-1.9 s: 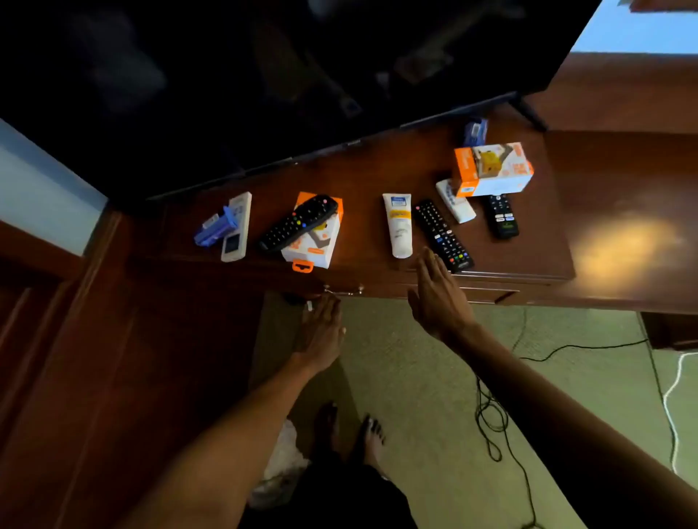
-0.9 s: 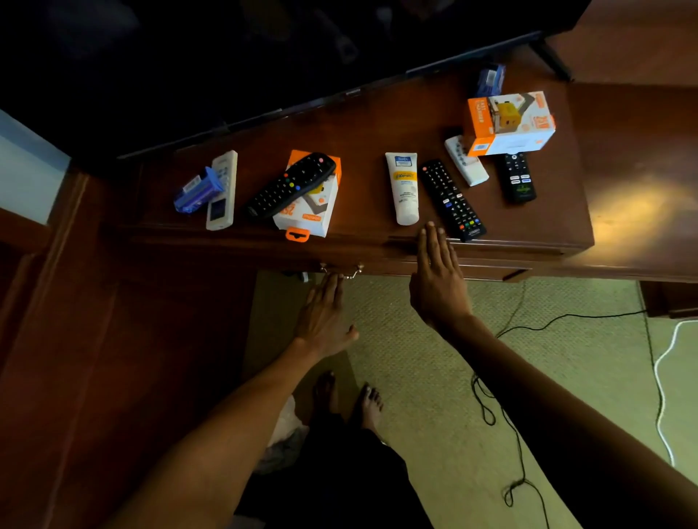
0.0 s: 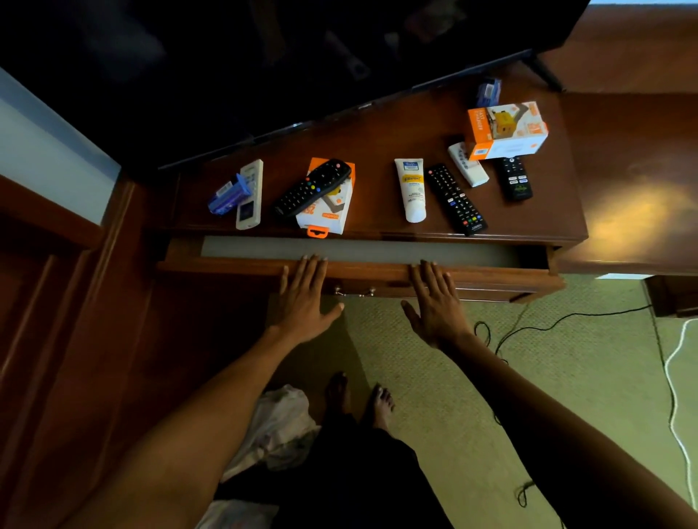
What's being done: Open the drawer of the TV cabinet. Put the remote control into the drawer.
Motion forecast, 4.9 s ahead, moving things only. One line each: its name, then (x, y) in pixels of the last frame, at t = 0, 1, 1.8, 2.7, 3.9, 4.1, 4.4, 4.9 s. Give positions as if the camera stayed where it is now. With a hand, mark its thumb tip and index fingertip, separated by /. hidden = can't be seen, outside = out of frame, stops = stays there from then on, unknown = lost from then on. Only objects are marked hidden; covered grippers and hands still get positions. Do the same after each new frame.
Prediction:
wooden cabinet drawer: (360, 263) (358, 293) (360, 301) stops
rounded black remote: (313, 188) (313, 188) (318, 186) (310, 193) (236, 277) (232, 278) (228, 282) (210, 286)
black remote with colored buttons: (456, 199) (456, 199) (449, 188) (408, 179) (286, 273) (276, 272) (262, 286) (232, 290)
left hand: (344, 304)/(322, 259) (340, 368)/(317, 324) (332, 188)/(326, 159) (320, 203)/(322, 162) (233, 285)/(241, 252) (231, 282)/(232, 253) (214, 296)/(226, 259) (194, 284)/(204, 261)
right hand: (404, 301)/(417, 266) (402, 372)/(418, 333) (434, 210)/(443, 187) (407, 207)/(413, 157) (279, 289)/(284, 268) (268, 288)/(274, 267) (256, 298)/(258, 278) (243, 300)/(233, 277)

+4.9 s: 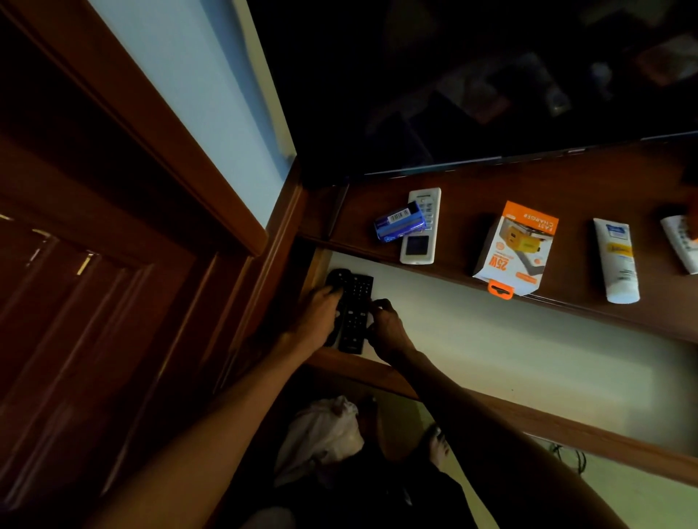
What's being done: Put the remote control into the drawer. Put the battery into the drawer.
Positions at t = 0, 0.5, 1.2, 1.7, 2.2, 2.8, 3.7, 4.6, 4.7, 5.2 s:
blue battery pack: (400, 222) (400, 222) (408, 224) (541, 174) outside outside (549, 212) (400, 321) (398, 323) (378, 336)
blue battery pack: outside outside outside outside outside outside (567, 210) (429, 337) (424, 339) (395, 340)
left hand: (331, 305)/(343, 281) (328, 301)/(334, 278) (413, 238)/(407, 203) (545, 191)/(548, 145) outside outside (542, 218)/(530, 171) (402, 330)/(397, 303) (400, 333)/(396, 307) (371, 332)/(379, 308)
right hand: (376, 333)/(366, 302) (362, 334)/(360, 307) (466, 292)/(467, 283) (663, 212)/(655, 209) outside outside (590, 255)/(613, 181) (427, 368)/(438, 317) (421, 366)/(431, 317) (404, 355)/(404, 321)

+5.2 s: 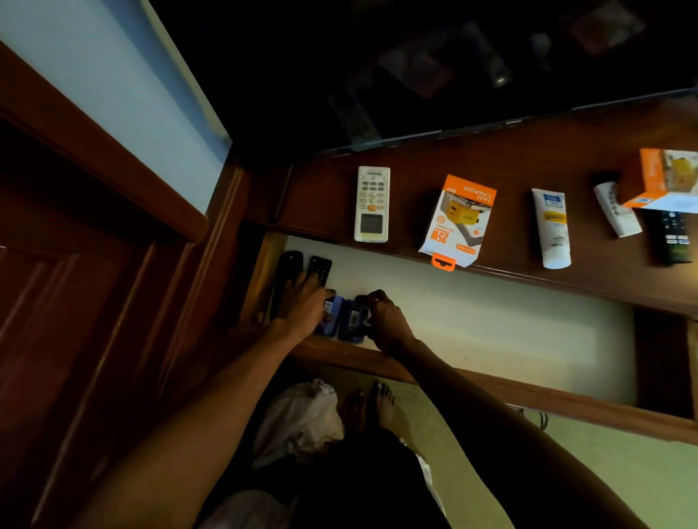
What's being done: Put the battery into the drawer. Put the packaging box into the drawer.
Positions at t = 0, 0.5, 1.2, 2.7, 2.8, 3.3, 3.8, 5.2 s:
blue battery pack: (330, 315) (324, 318) (346, 324) stops
orange and white charger box: (458, 221) (458, 221) (458, 221) (512, 188) (514, 186) (474, 194) (384, 306) (383, 317)
orange and white charger box: (663, 180) (663, 180) (663, 180) outside outside (618, 173) (464, 307) (424, 324)
left hand: (325, 312)/(333, 288) (318, 317)/(323, 294) (463, 225)/(421, 200) (549, 207)/(491, 180) (544, 205)/(490, 176) (475, 206)/(431, 167) (385, 304)/(385, 265) (386, 305)/(394, 280)
right hand: (359, 333)/(359, 300) (349, 334)/(351, 304) (475, 304)/(474, 290) outside outside (681, 170)/outside (494, 305)/(494, 276) (439, 321)/(450, 295)

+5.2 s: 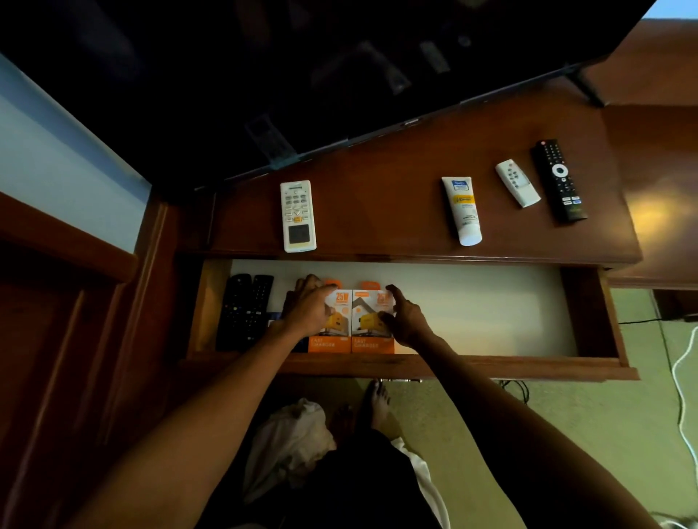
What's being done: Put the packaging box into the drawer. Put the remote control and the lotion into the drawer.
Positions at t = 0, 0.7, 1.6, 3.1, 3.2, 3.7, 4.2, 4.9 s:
white air conditioner remote: (298, 216) (298, 211) (413, 176) (414, 320) (409, 320) (406, 323) (409, 324) (417, 316)
small white remote: (518, 183) (518, 183) (515, 178) (459, 307) (451, 306) (435, 314) (431, 330) (432, 332)
left hand: (331, 308)/(336, 284) (327, 236)/(288, 208) (408, 195)/(399, 150) (419, 294)/(424, 285) (415, 294)/(419, 285) (404, 297)/(411, 288) (409, 297)/(410, 290) (489, 202)/(460, 182)
right hand: (383, 313)/(390, 287) (395, 265)/(395, 255) (517, 197)/(527, 158) (456, 325)/(464, 287) (451, 324)/(456, 288) (436, 330)/(442, 298) (442, 333)/(436, 311) (556, 216)/(559, 204)

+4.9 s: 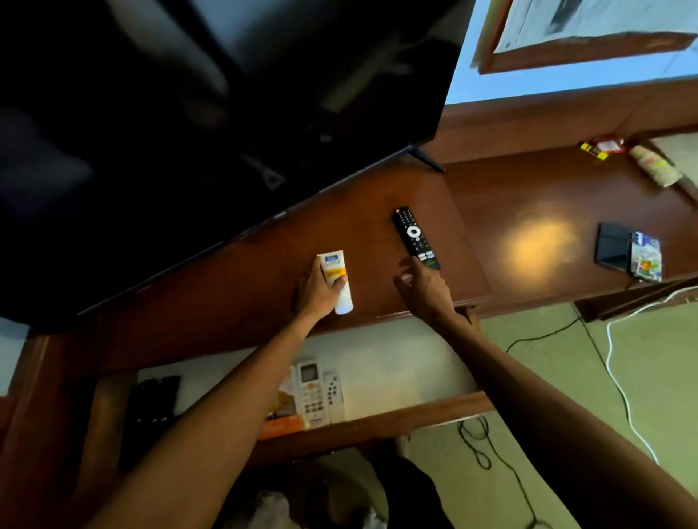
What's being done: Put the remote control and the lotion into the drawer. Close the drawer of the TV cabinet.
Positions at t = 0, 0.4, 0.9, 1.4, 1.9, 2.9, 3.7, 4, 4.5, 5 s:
black remote with white ring: (416, 238) (414, 238) (417, 260) (418, 358) (407, 356) (384, 367) (373, 370) (366, 367) stops
white lotion tube: (337, 280) (339, 279) (348, 292) (353, 371) (361, 370) (357, 376) (357, 382) (350, 379) stops
left hand: (344, 277)/(322, 261) (352, 269)/(334, 245) (364, 282)/(345, 260) (369, 371)/(356, 338) (372, 365)/(358, 340) (363, 368)/(344, 347) (357, 372)/(346, 355) (337, 377)/(334, 363) (267, 475)/(264, 422) (263, 450)/(266, 384)
right hand: (397, 280)/(400, 268) (408, 241)/(416, 213) (418, 272)/(413, 240) (417, 378)/(408, 338) (400, 368)/(401, 337) (388, 378)/(384, 343) (386, 394)/(376, 351) (373, 389)/(376, 374) (362, 451)/(359, 398) (355, 436)/(347, 370)

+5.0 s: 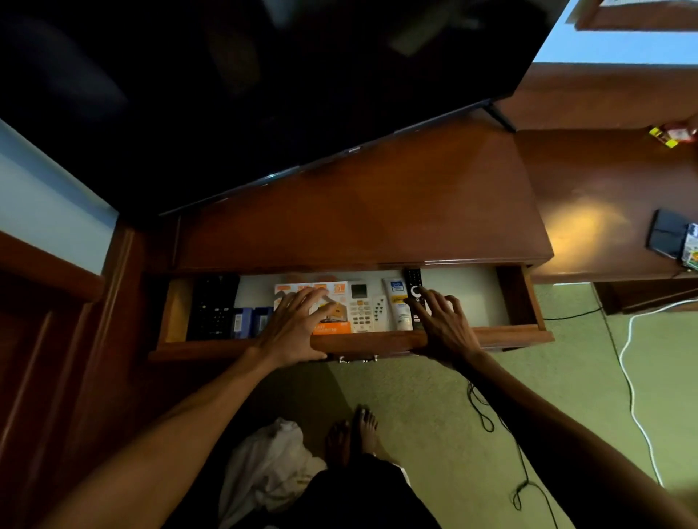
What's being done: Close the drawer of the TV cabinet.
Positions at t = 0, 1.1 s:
wooden cabinet drawer: (351, 316) (348, 282)
left hand: (328, 359)/(333, 302) (323, 271)/(327, 235)
right hand: (411, 360)/(409, 302) (409, 272)/(404, 232)

